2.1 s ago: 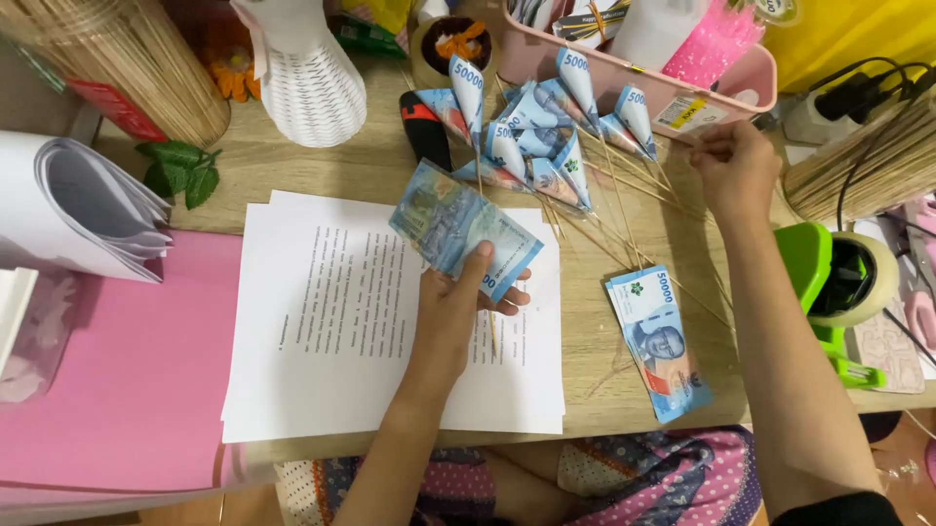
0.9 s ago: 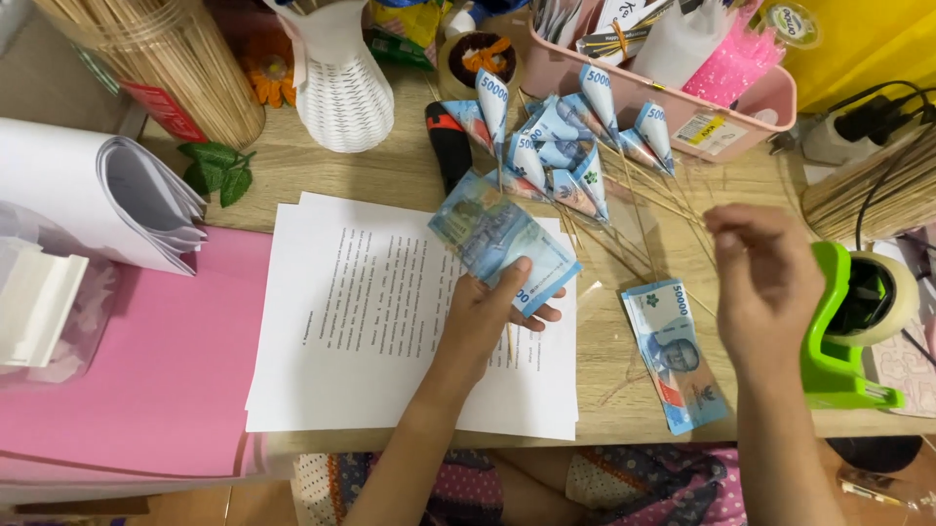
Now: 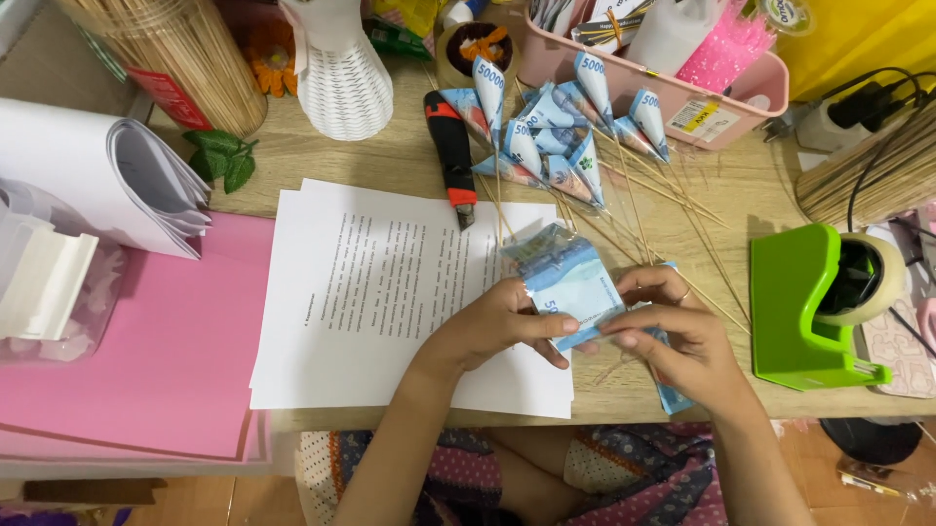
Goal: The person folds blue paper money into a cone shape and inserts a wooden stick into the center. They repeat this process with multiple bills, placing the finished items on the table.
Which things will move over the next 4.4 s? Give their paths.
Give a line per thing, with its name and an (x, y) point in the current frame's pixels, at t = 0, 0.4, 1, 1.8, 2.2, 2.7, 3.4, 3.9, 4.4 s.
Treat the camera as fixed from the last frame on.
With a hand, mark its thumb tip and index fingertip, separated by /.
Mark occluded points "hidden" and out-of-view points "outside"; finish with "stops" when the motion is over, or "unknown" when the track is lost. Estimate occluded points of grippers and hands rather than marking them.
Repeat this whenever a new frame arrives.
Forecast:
blue 50000 banknote: (565, 285) (567, 281) (598, 261) (576, 246) (581, 249) (582, 249) (588, 254) (595, 262) (601, 277)
left hand: (583, 329)/(592, 317) (574, 312)/(589, 307) (578, 314)/(558, 250) (569, 278)/(555, 277) (567, 277)/(554, 276) (568, 278)/(554, 278) (567, 273)/(544, 238) (569, 284)/(567, 286) (548, 259)/(545, 230)
right hand: (619, 336)/(606, 328) (606, 330)/(610, 327) (617, 296)/(628, 301) (607, 278)/(610, 282) (611, 280)/(615, 283) (609, 283)/(616, 287) (605, 284)/(650, 260) (612, 288)/(641, 257) (623, 327)/(635, 300)

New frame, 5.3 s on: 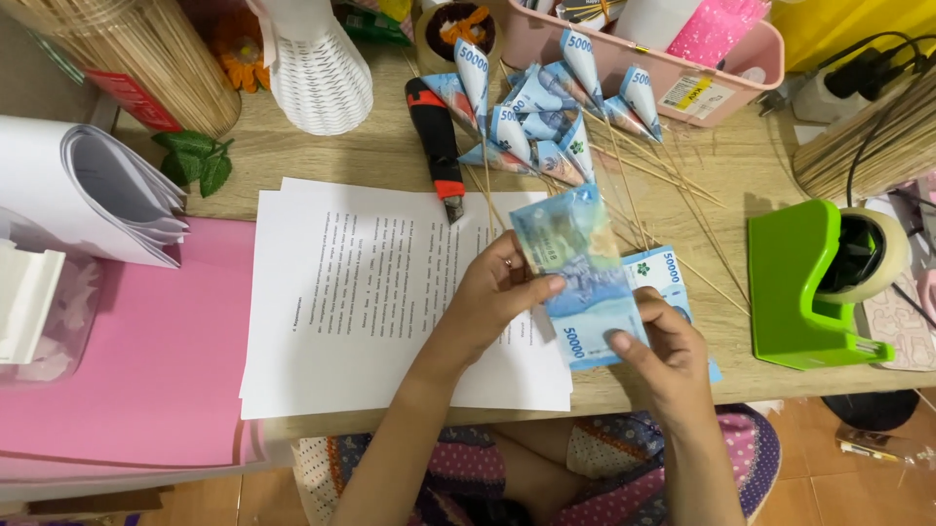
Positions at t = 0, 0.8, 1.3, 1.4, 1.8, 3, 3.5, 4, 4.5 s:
blue 50000 banknote: (579, 278) (595, 332) (483, 228) (453, 212) (441, 209) (493, 238) (513, 251) stops
wooden skewer: hidden hidden hidden hidden hidden (562, 306) (653, 257) (664, 253) (664, 234)
left hand: (563, 282)/(562, 242) (572, 297)/(593, 266) (493, 217)/(494, 216) (448, 207)/(452, 205) (436, 204)/(438, 192) (493, 229)/(494, 224) (509, 243)/(522, 231) (527, 261)/(531, 242) (528, 259)/(533, 242)
right hand: (613, 337)/(618, 335) (652, 305)/(644, 294) (581, 259)/(572, 246) (534, 258)/(534, 248) (508, 228)/(518, 228) (555, 283)/(558, 281) (652, 261)/(626, 240) (660, 259)/(632, 259) (654, 243)/(626, 243)

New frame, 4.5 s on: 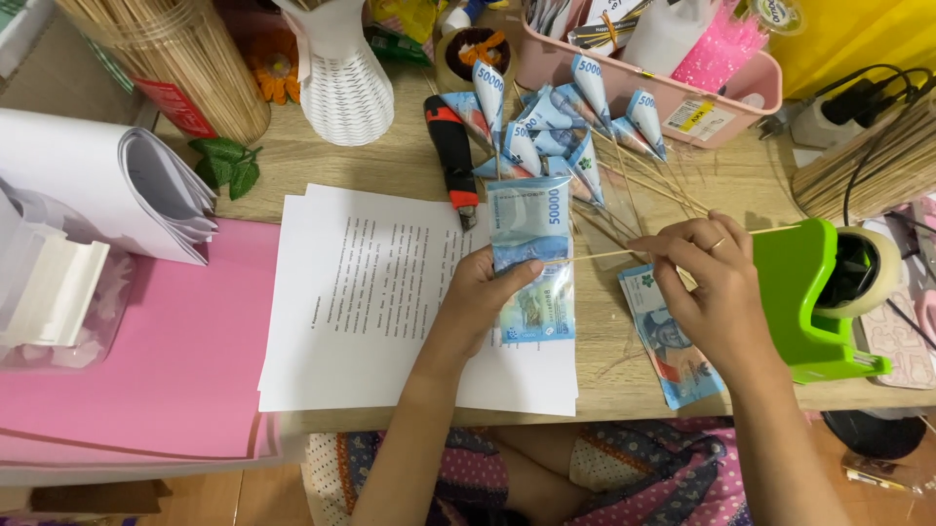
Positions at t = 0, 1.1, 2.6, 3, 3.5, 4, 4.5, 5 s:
blue 50000 banknote: (532, 260) (522, 260) (529, 257) (527, 254) (532, 260) (547, 272) (549, 275) (544, 270)
wooden skewer: (670, 244) (657, 251) (675, 243) (672, 242) (673, 244) (670, 289) (668, 284) (695, 281)
left hand: (540, 265)/(545, 250) (536, 267)/(528, 244) (539, 260)/(541, 236) (546, 246)/(538, 260) (544, 254)/(543, 265) (553, 278)/(552, 295) (561, 278)/(555, 295) (560, 271)/(553, 281)
right hand: (660, 253)/(634, 252) (871, 338)/(850, 345) (615, 346)/(643, 276) (553, 268)/(583, 249) (555, 259)/(588, 250) (570, 271)/(588, 307) (569, 281)/(590, 305) (600, 284)/(589, 317)

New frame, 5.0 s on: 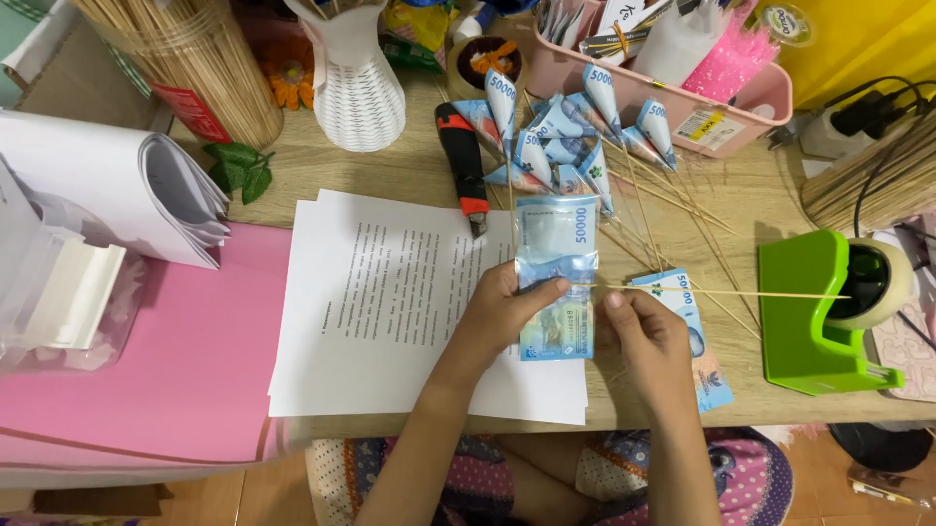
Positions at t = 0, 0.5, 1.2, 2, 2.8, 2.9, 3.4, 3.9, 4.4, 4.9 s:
blue 50000 banknote: (557, 278) (563, 287) (567, 284) (602, 378) (584, 322) (584, 328) (577, 319) (578, 324) stops
wooden skewer: (709, 291) (722, 310) (719, 235) (571, 273) (495, 225) (490, 233) (473, 233) (469, 236) (464, 239) (466, 243)
left hand: (574, 279)/(566, 290) (576, 285)/(568, 290) (585, 272)/(571, 281) (604, 353)/(575, 365) (577, 291)/(584, 302) (580, 290)/(595, 287) (568, 278)/(574, 282) (573, 273)/(578, 275) (569, 278)/(577, 282) (563, 277)/(575, 280)
right hand: (612, 293)/(600, 325) (567, 288)/(557, 307) (603, 298)/(603, 304) (618, 353)/(607, 352) (635, 287)/(604, 281) (640, 293)/(606, 297) (661, 316)/(666, 287) (608, 303)/(624, 308) (633, 310)/(626, 328) (644, 323)/(626, 332)

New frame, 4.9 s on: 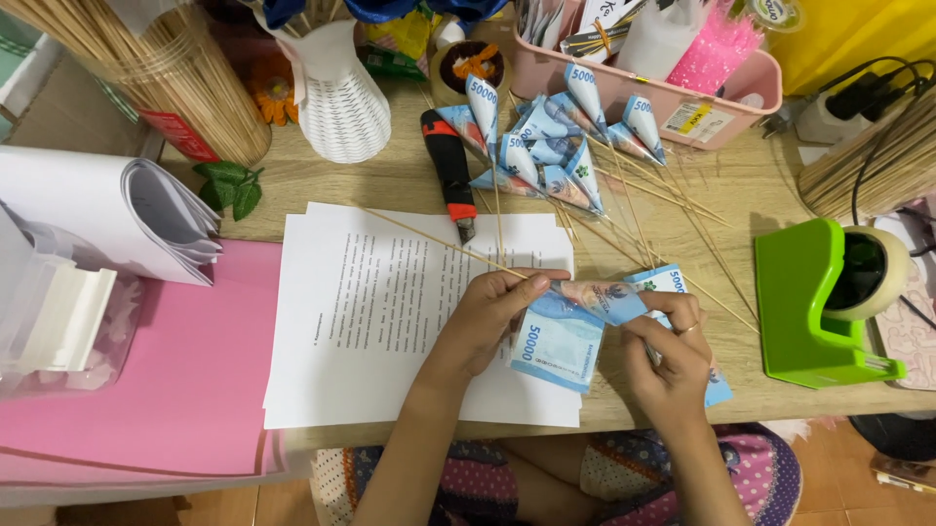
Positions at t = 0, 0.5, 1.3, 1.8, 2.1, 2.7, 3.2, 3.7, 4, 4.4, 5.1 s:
blue 50000 banknote: (570, 326) (552, 343) (548, 329) (554, 332) (555, 339) (563, 341) (564, 342) (559, 337) (559, 339) (562, 333) (565, 275)
wooden skewer: (453, 247) (462, 247) (464, 246) (463, 243) (465, 243) (466, 243) (472, 247) (474, 248) (474, 247) (466, 249) (401, 277)
left hand: (550, 277)/(564, 279) (541, 288)/(563, 287) (536, 280)/(553, 278) (540, 281)/(559, 279) (543, 286)/(559, 289) (550, 292)/(569, 289) (556, 285)/(575, 284) (548, 277)/(568, 279) (547, 279)/(567, 282) (544, 279)/(565, 283) (522, 257)/(528, 243)
right hand: (635, 320)/(616, 330) (910, 349)/(905, 338) (865, 375)/(860, 388) (866, 405)/(861, 409) (660, 378)/(655, 358) (632, 342)/(636, 275) (611, 343)/(611, 278) (603, 342)/(605, 278) (598, 338)/(639, 312) (601, 326)/(596, 329) (549, 346)/(547, 321)

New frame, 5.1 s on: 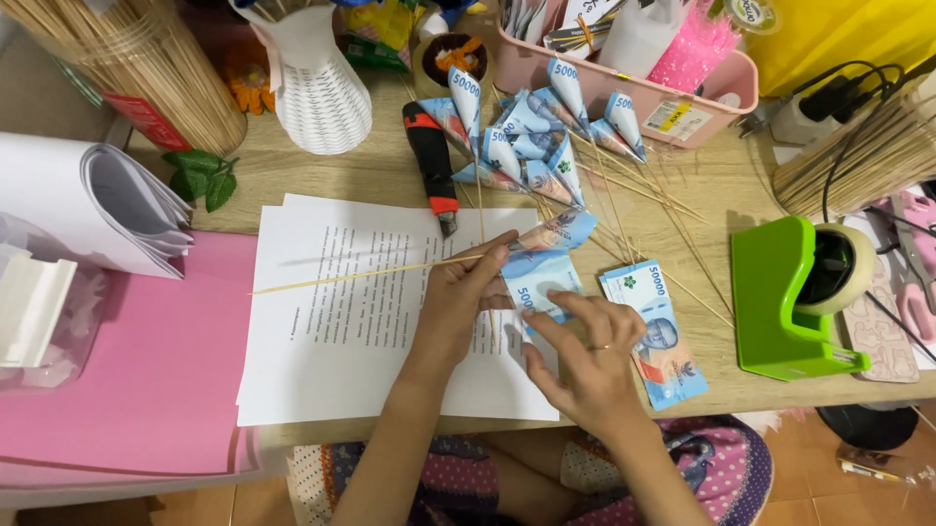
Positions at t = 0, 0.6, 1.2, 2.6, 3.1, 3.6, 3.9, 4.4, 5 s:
blue 50000 banknote: (546, 270) (546, 261) (556, 261) (551, 278) (557, 285) (564, 287) (573, 287) (566, 286) (550, 280)
wooden skewer: (380, 272) (377, 253) (393, 221) (390, 221) (392, 215) (391, 200) (409, 171) (392, 177) (422, 201)
left hand: (503, 252)/(509, 239) (507, 246)/(519, 235) (522, 254)/(531, 235) (514, 251)/(524, 235) (520, 254)/(534, 239) (526, 255)/(538, 248) (535, 268)/(547, 236) (521, 257)/(540, 240) (498, 253)/(522, 240)
right hand: (529, 341)/(527, 316) (555, 292)/(547, 289) (577, 279)/(567, 262) (564, 288)/(549, 279) (566, 307)/(560, 303) (564, 293)/(570, 305) (581, 302)/(584, 308) (572, 308)/(584, 303) (563, 298)/(570, 303)

